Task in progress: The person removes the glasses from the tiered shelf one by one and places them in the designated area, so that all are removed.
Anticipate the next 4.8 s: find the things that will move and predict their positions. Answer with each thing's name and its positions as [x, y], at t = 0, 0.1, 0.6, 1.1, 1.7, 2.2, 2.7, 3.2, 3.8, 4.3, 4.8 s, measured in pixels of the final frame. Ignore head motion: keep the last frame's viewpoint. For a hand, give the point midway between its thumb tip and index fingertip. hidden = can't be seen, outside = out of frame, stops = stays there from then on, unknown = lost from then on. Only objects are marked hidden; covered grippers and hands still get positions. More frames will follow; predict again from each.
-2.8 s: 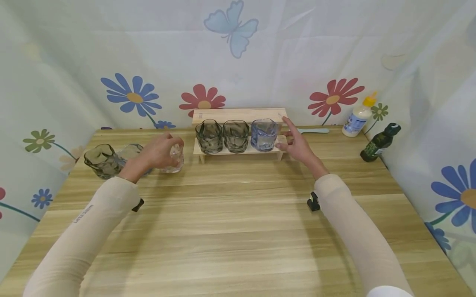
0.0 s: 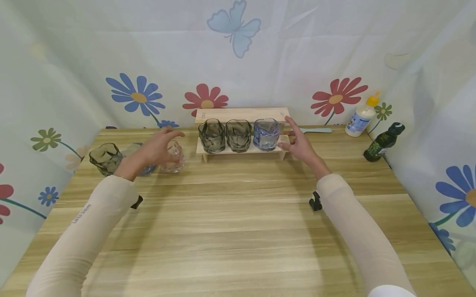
left hand: [180, 147] [182, 145] [193, 139] [208, 136] [216, 136] [217, 138] [217, 138] [217, 139] stops

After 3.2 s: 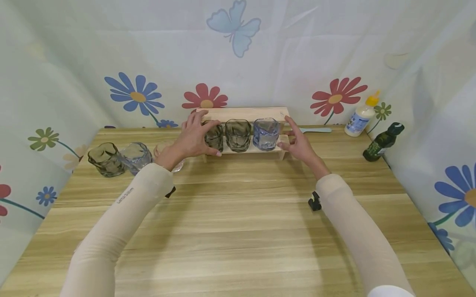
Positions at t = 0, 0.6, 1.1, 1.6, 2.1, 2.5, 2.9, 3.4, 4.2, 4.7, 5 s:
smoky green glass tumbler: [213, 136] [213, 137] [212, 139] [211, 142] [207, 153] [200, 166] [184, 176] [162, 183] [124, 186] [111, 186] [107, 186]
left hand: [216, 138] [217, 138] [218, 139] [217, 142] [214, 151] [208, 164] [192, 173] [169, 177] [131, 178] [117, 178] [112, 177]

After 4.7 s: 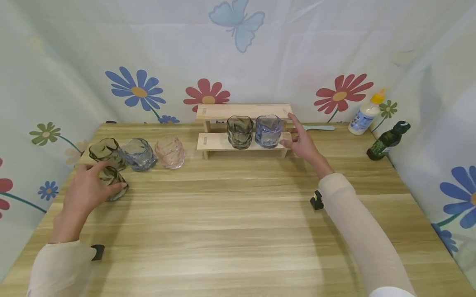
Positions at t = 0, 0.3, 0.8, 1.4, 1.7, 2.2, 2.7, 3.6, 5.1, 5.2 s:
smoky green glass tumbler: [112, 182] [108, 182] [104, 180] [100, 177] [100, 176] [98, 175] [92, 178] stops
left hand: [118, 174] [113, 173] [105, 170] [101, 166] [100, 165] [101, 164] [111, 151] [169, 136] [238, 132] [240, 132]

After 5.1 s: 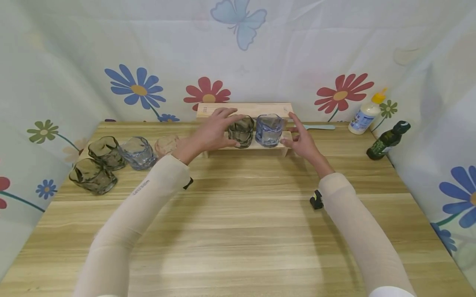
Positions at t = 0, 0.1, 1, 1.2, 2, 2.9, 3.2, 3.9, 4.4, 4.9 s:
smoky green glass tumbler: [241, 132] [241, 132] [242, 133] [242, 132] [240, 134] [237, 137] [237, 136] [235, 140] [227, 149] [211, 160]
left hand: [238, 131] [240, 131] [248, 133] [248, 132] [248, 136] [243, 136] [242, 135] [240, 138] [232, 147] [217, 158]

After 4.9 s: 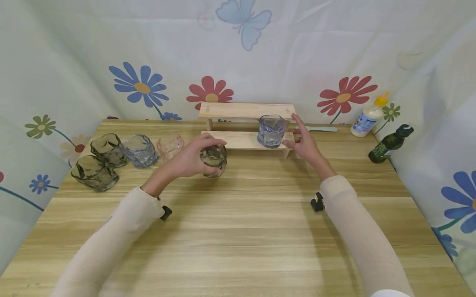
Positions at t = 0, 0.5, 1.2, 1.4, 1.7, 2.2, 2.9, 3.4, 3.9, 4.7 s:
smoky green glass tumbler: [213, 159] [194, 168] [159, 173] [150, 175] [141, 177] [137, 178] [131, 176] [128, 175] stops
left hand: [220, 158] [201, 165] [167, 169] [159, 170] [150, 171] [144, 172] [137, 171] [131, 170] [131, 168] [133, 166]

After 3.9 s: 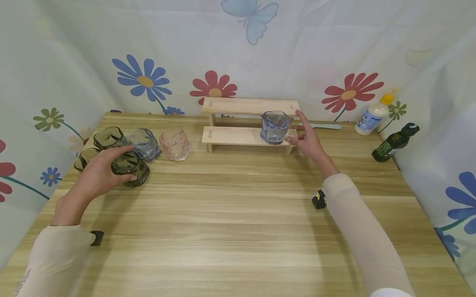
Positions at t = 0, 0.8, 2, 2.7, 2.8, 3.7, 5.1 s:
left hand: [134, 162] [136, 160] [214, 133] [256, 127] [260, 126] [277, 123] [278, 128]

